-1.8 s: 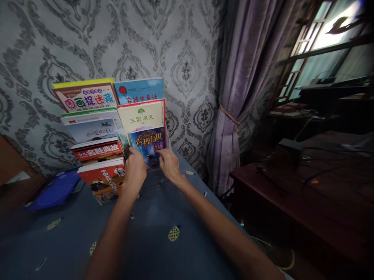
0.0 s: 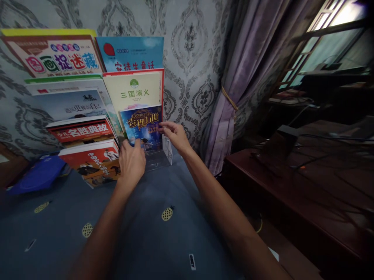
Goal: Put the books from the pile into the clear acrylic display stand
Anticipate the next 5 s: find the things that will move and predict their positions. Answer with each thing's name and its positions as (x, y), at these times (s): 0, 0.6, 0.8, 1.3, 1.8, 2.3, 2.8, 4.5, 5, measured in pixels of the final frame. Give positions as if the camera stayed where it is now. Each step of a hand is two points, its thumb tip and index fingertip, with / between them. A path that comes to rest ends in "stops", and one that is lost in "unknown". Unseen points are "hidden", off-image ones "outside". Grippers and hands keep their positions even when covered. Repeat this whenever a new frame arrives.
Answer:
blue booklet with white lettering: (39, 174) (39, 174) (39, 174) (39, 174) (39, 174) (39, 174) (39, 174) (23, 206) (49, 256)
left hand: (141, 148)/(139, 141) (139, 147)/(139, 142) (141, 146)/(141, 142) (143, 147)/(142, 141) (143, 148)/(142, 141) (147, 157)/(146, 149) (110, 202)/(114, 202) (45, 219)/(56, 213) (102, 260)/(115, 250)
right hand: (163, 128)/(157, 125) (166, 128)/(159, 123) (168, 128)/(160, 123) (169, 127)/(161, 125) (168, 128)/(159, 126) (165, 131)/(156, 129) (141, 171)/(133, 175) (117, 219)/(110, 222) (111, 226)/(103, 227)

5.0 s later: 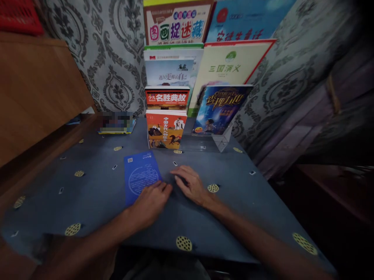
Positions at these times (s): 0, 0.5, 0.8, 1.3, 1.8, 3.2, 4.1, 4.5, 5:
blue booklet with white lettering: (142, 175) (144, 178) (146, 177) (154, 178) (168, 178) (175, 177) (171, 175) (168, 177) (168, 178)
left hand: (164, 195)/(171, 194) (148, 166)/(152, 158) (140, 162)/(137, 157) (140, 163)/(128, 162) (157, 181)/(157, 176) (153, 172)/(160, 166) (172, 196)/(195, 203) (184, 220)/(191, 197) (181, 221)/(184, 198)
right hand: (175, 177)/(167, 175) (161, 199)/(153, 189) (164, 190)/(159, 185) (161, 206)/(154, 200) (166, 188)/(162, 177) (187, 165)/(180, 157) (185, 170)/(179, 162) (180, 181)/(177, 166) (182, 198)/(177, 167)

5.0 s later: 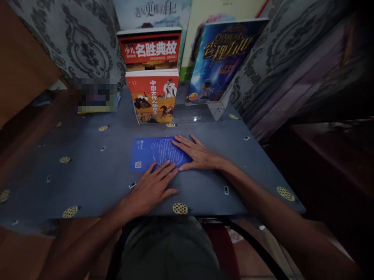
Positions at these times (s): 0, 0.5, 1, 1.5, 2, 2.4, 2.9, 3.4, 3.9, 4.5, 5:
blue booklet with white lettering: (161, 153) (161, 153) (161, 153) (162, 153) (161, 154) (153, 148) (157, 154) (155, 154) (158, 152) (151, 155) (157, 156)
left hand: (177, 191)/(179, 170) (137, 188)/(137, 169) (174, 174)/(165, 149) (166, 155)/(164, 142) (150, 149)/(143, 138) (141, 128)/(137, 131) (144, 179)/(148, 173) (145, 180)/(150, 174) (166, 158)/(166, 144) (142, 154)/(137, 142) (142, 148)/(136, 143)

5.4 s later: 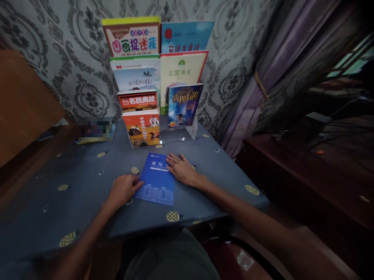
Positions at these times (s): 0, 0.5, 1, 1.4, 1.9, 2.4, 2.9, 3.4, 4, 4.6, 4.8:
blue booklet with white lettering: (158, 178) (159, 178) (160, 179) (160, 179) (162, 177) (169, 160) (172, 145) (184, 123) (195, 90) (188, 101) (187, 103)
left hand: (143, 181)/(137, 188) (156, 170)/(156, 160) (152, 166)/(149, 156) (146, 153)/(140, 151) (155, 165)/(149, 168) (159, 155)/(153, 160) (160, 145)/(157, 152) (170, 127)/(168, 131) (176, 101)/(177, 104) (174, 105)/(175, 109) (172, 107)/(174, 112)
right hand: (166, 168)/(163, 160) (160, 184)/(157, 169) (170, 191)/(163, 184) (169, 192)/(164, 181) (170, 191)/(165, 180) (183, 153)/(180, 157) (190, 147)/(188, 153) (198, 122)/(195, 125) (209, 90)/(207, 91) (203, 97)/(202, 100) (200, 102)/(200, 103)

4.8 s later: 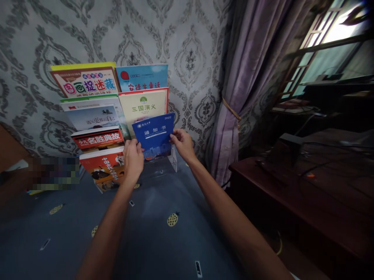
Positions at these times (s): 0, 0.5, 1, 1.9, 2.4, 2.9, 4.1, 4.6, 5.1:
left hand: (139, 143)/(141, 147) (138, 149)/(138, 142) (140, 149)/(141, 145) (142, 153)/(142, 149) stops
right hand: (170, 134)/(170, 135) (170, 140)/(170, 142) (171, 140)/(169, 136) (172, 140)/(169, 133) (171, 140)/(167, 134) (171, 140)/(166, 131) (170, 139)/(167, 134) (177, 132)/(175, 130) (112, 233)/(115, 239)

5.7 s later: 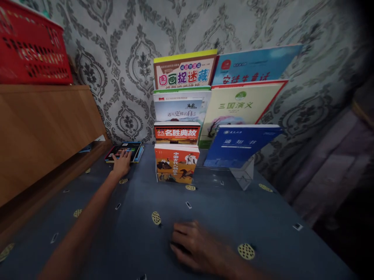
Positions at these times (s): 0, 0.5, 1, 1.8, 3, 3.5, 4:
black book with colorful pictures: (124, 152) (121, 161) (128, 181) (148, 236) (161, 241) (162, 241) (154, 238)
left hand: (126, 164)/(133, 153) (123, 171)/(130, 162) unknown
right hand: (173, 246)/(176, 250) (173, 245)/(175, 250) (171, 242)/(173, 248) (167, 252)/(162, 236) (167, 255)/(169, 219) (182, 260)/(180, 221) outside/(181, 222)

